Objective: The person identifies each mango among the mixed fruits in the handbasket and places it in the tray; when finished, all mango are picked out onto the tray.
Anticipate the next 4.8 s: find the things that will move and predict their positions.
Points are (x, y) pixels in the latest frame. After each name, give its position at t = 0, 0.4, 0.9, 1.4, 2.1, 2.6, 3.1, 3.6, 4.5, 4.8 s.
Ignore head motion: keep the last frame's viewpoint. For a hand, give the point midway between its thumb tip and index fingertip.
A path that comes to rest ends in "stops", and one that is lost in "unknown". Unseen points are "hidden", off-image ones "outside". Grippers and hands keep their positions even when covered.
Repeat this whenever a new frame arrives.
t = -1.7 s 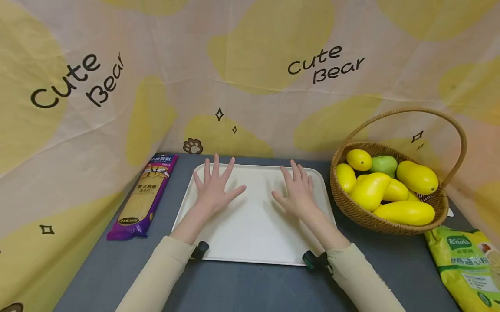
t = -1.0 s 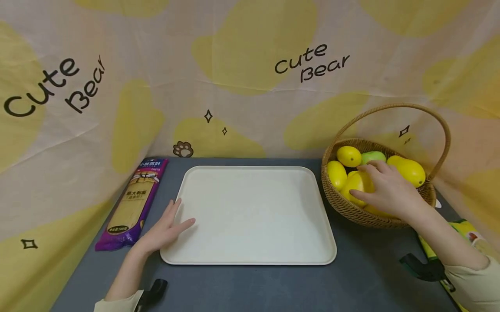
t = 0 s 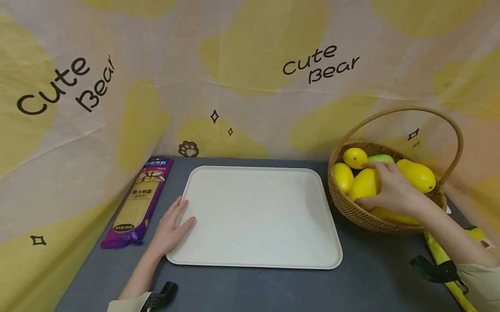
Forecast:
yellow mango: (364, 186) (364, 175) (325, 169) (268, 190) (225, 187) (208, 184) stops
right hand: (357, 183) (359, 169) (324, 161) (267, 183) (225, 181) (209, 173) (206, 174) (204, 181) (207, 180) (217, 181)

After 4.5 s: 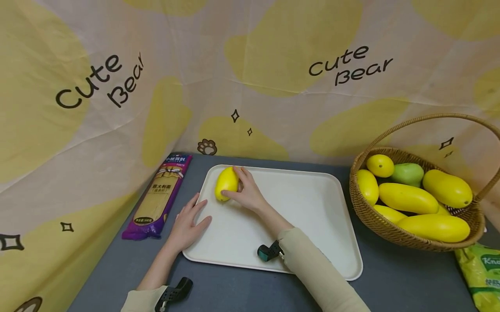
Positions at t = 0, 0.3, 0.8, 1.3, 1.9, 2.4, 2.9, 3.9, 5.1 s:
yellow mango: (409, 198) (409, 198) (409, 198) (409, 198) (409, 198) (409, 198) (408, 197) (408, 180) (294, 191)
right hand: (225, 179) (236, 181) (263, 193) (316, 217) (386, 190) (402, 187) (403, 194) (407, 171) (299, 183)

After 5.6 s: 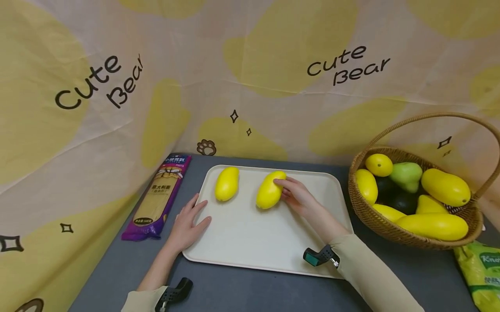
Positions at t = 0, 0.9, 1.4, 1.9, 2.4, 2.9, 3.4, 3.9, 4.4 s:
yellow mango: (270, 190) (259, 184) stops
right hand: (273, 179) (263, 172) (261, 173) (261, 174) (260, 175) (260, 175) (266, 174) (281, 176) (311, 176)

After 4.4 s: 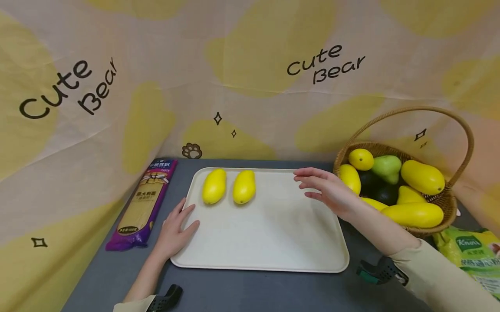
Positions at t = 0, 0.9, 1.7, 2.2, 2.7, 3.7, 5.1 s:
yellow mango: (423, 177) (423, 177) (424, 178) (425, 179) (404, 172) (352, 182) (277, 186)
right hand: (295, 176) (389, 156) unknown

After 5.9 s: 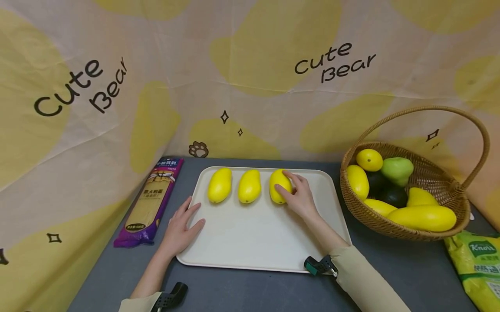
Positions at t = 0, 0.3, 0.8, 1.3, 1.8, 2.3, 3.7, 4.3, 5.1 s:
yellow mango: (369, 159) (369, 159) (369, 159) (369, 159) (369, 159) (369, 159) (370, 158) (374, 158) (384, 160)
right hand: (277, 179) (276, 182) (275, 184) (276, 183) (281, 184) (297, 185) (361, 154) (367, 154) (386, 151)

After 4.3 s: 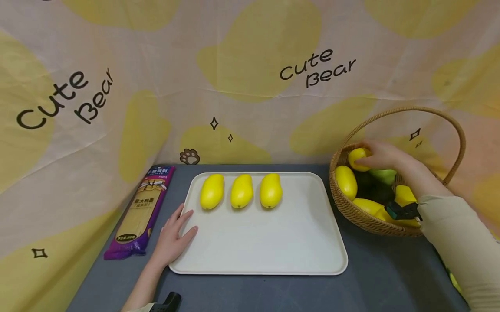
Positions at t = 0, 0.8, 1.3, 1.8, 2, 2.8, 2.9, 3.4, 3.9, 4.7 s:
yellow mango: (360, 159) (369, 160) (371, 168) (332, 186) (320, 189) (301, 192) stops
right hand: (354, 155) (370, 151) (381, 164) (342, 184) (326, 189) (297, 199) stops

